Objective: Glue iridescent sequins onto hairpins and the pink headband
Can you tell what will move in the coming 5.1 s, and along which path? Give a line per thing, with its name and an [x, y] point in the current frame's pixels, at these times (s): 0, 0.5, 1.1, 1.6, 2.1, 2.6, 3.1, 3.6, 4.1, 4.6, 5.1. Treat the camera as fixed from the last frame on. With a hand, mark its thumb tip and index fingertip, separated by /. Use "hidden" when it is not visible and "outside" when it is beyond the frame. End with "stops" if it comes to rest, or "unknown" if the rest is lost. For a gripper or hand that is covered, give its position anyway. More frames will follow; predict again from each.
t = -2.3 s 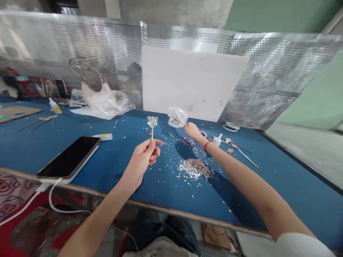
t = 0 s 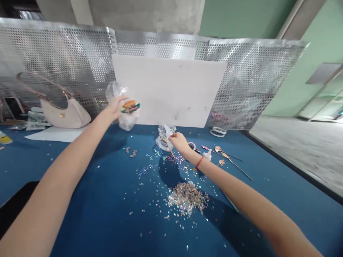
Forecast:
sequined hairpin with fan-shaped head: hidden hidden hidden hidden hidden [179, 129] [182, 128] [185, 128] [198, 111] [196, 120] [164, 136]
sequined gold hairpin: [168, 143] [169, 142] [168, 123] [168, 125] [167, 128] [167, 130] [174, 132] [176, 131] [181, 113] [180, 100] [158, 127]
small crumpled plastic bag: [166, 137] [166, 138] [165, 114] [166, 133] [167, 135] [163, 132] [162, 132] [165, 135] [165, 132] [167, 134] [176, 138]
clear plastic bag with colorful tub: hidden [142, 130] [152, 140] [150, 136] [144, 138] stops
right hand: [171, 137]/[171, 138] [165, 143]/[171, 142] [165, 121]/[168, 123] unknown

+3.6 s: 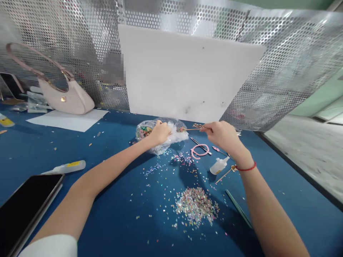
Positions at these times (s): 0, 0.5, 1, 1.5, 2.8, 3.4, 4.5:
sequined hairpin with fan-shaped head: [199, 127] [219, 110] [221, 125] [174, 133] [166, 124] stops
sequined gold hairpin: [189, 130] [197, 109] [204, 96] [168, 123] [175, 124] stops
small crumpled plastic bag: [176, 133] [176, 130] [178, 132] [189, 140] stops
left hand: [171, 132]/[167, 136] [165, 134]/[167, 136] [168, 137]/[176, 132] unknown
right hand: [208, 130]/[202, 132] [216, 116]/[211, 120] [202, 120]/[200, 125] [172, 136]/[170, 135] [176, 134]/[177, 139] stops

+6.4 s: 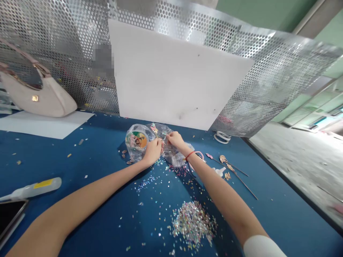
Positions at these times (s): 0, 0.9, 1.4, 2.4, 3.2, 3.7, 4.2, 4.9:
pile of iridescent sequins: [193, 223] [193, 223] [193, 223] [193, 223] [193, 223] [198, 220] [203, 218] [204, 219]
left hand: [160, 141]/[164, 147] [158, 144]/[161, 150] [161, 145]/[162, 149] [200, 170]/[214, 161] [199, 195]/[199, 186] [221, 229]/[219, 205] [204, 218]/[204, 196] [207, 216]/[209, 198]
right hand: [167, 136]/[166, 141] [165, 153]/[163, 152] [166, 151]/[165, 153] [196, 163]/[194, 167] [205, 206]/[209, 214] [224, 201]/[233, 217] [228, 199]/[233, 212] [226, 199]/[232, 212]

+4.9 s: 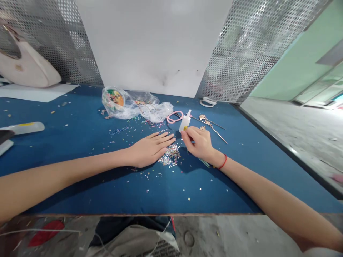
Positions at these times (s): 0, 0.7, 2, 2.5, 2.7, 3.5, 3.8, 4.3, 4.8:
pink-tipped hairpin: [196, 119] [196, 119] [198, 119] [197, 104] [173, 126] [169, 132] [168, 133] [158, 126] [133, 98]
pile of iridescent sequins: [168, 154] [167, 153] [167, 153] [159, 153] stops
left hand: [169, 150]/[177, 141] [168, 163]/[178, 150] [168, 161]/[179, 150] [157, 135]/[166, 133] [157, 132]/[161, 130] [155, 125]/[160, 138] [159, 130]/[159, 137] [161, 124]/[162, 129] [142, 105]/[140, 109]
right hand: [184, 132]/[189, 143] [180, 135]/[186, 144] [205, 124]/[204, 125] [212, 112]/[210, 113] [195, 126]/[191, 128] [189, 132]/[185, 135] [185, 137]/[181, 137] [180, 138]/[174, 135] [182, 138]/[177, 136]

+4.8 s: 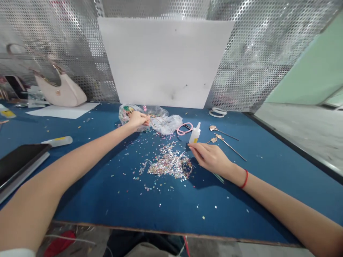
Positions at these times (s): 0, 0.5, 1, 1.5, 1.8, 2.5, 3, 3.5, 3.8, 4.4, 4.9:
pink headband: [185, 129] [185, 129] [185, 129] [185, 129] [185, 129] [185, 129] [185, 129] [186, 127] [184, 121] [196, 127] [183, 125]
left hand: [154, 118]/[152, 122] [146, 121]/[147, 123] unknown
right hand: [193, 150]/[188, 149] [190, 153]/[188, 154] [190, 153]/[190, 156] [204, 136]/[203, 141] [204, 135]/[203, 140] [193, 142]/[196, 141] [194, 143]/[196, 140] [195, 142]/[196, 140] [195, 140]/[197, 136] [201, 138]/[202, 150] [195, 144]/[199, 153]

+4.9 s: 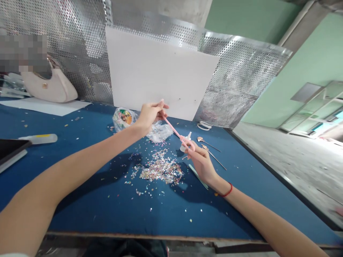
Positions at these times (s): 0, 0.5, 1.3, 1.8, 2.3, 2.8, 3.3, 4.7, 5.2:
pink headband: [177, 133] [170, 127] [176, 119] [210, 125] [213, 152] [192, 133] [156, 130] [186, 181] [183, 186]
left hand: [164, 101]/[169, 108] [149, 91]/[155, 96] [170, 86]/[182, 99] [192, 141]/[190, 144] [187, 142]/[185, 149] [184, 145]/[184, 153] [168, 148]/[171, 149] [167, 157]/[173, 161] [168, 162]/[168, 166]
right hand: [187, 151]/[189, 160] [183, 159]/[183, 154] [192, 146]/[185, 149] [195, 143]/[187, 147] [189, 146]/[185, 150] [181, 156]/[177, 160] [186, 145]/[190, 138] unknown

